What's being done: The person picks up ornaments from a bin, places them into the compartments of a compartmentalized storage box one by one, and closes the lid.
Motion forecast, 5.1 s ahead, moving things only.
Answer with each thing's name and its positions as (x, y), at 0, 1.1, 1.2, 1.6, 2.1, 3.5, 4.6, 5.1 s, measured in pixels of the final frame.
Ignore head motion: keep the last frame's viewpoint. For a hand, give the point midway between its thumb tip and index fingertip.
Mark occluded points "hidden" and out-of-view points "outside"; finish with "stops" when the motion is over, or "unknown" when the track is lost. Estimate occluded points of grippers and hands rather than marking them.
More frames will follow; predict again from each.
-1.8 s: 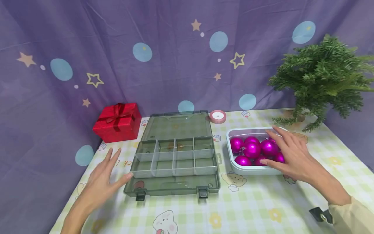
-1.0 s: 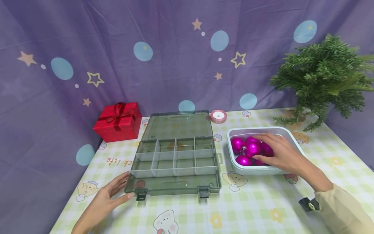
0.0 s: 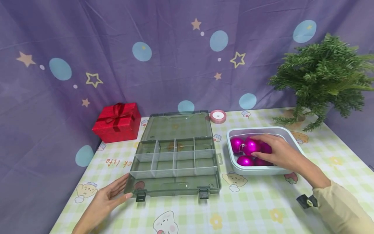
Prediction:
shiny magenta ball ornament: (251, 147) (232, 139) (229, 138) (219, 137) (211, 137) (202, 147) stops
right hand: (247, 148) (229, 139) (226, 138) (215, 136) (207, 137) (232, 134) (232, 143) (231, 145)

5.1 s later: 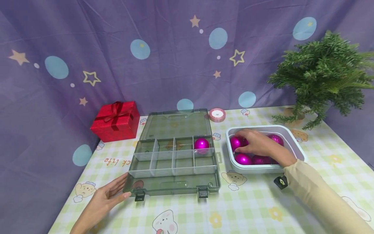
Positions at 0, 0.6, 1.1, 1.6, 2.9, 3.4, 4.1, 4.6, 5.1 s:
shiny magenta ball ornament: (236, 142) (238, 142) (239, 138) (233, 134) (198, 134) (189, 135) (185, 147) stops
right hand: (230, 143) (231, 142) (234, 137) (229, 133) (193, 133) (183, 135) (183, 134) (193, 131) (222, 127)

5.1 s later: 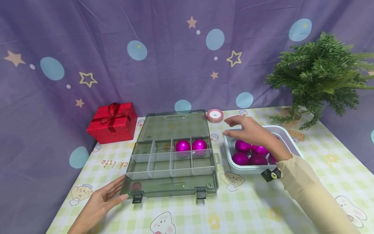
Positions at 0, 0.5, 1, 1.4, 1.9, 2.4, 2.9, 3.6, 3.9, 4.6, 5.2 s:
shiny magenta ball ornament: (243, 146) (243, 146) (243, 146) (243, 146) (243, 145) (242, 144) (240, 139) (226, 131) (217, 131) (196, 131) (182, 134)
right hand: (219, 128) (235, 134) (240, 138) (239, 143) (236, 145) (236, 144) (235, 139) (221, 131) (211, 130) (191, 131) (176, 133)

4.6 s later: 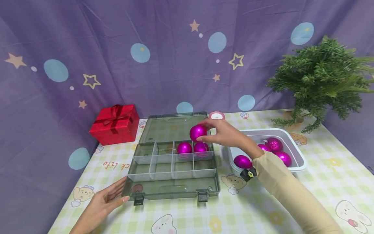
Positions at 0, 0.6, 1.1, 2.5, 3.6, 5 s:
shiny magenta ball ornament: (198, 133) (184, 136) (171, 135) (166, 151) stops
right hand: (193, 133) (178, 135) (166, 135) (181, 136) (228, 142) (236, 159)

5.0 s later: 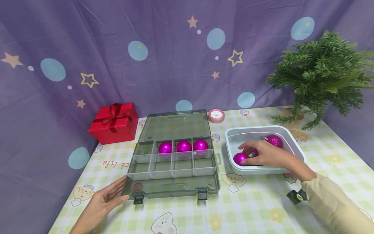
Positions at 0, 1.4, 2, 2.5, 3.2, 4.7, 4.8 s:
shiny magenta ball ornament: (241, 159) (240, 155) (242, 146) (237, 139) (218, 132) (178, 132) (176, 132)
right hand: (236, 156) (234, 154) (237, 146) (234, 138) (215, 130) (174, 131) (172, 131)

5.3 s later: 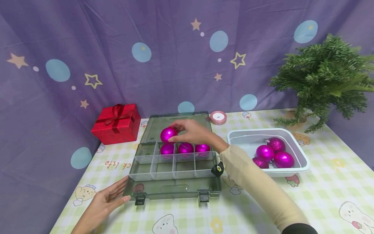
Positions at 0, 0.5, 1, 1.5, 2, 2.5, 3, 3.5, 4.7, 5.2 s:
shiny magenta ball ornament: (169, 136) (160, 138) (151, 139) (148, 141) (146, 143) (148, 151) stops
right hand: (164, 134) (154, 137) (146, 138) (143, 140) (141, 142) (144, 141) (155, 137) (178, 138) (232, 140) (253, 141)

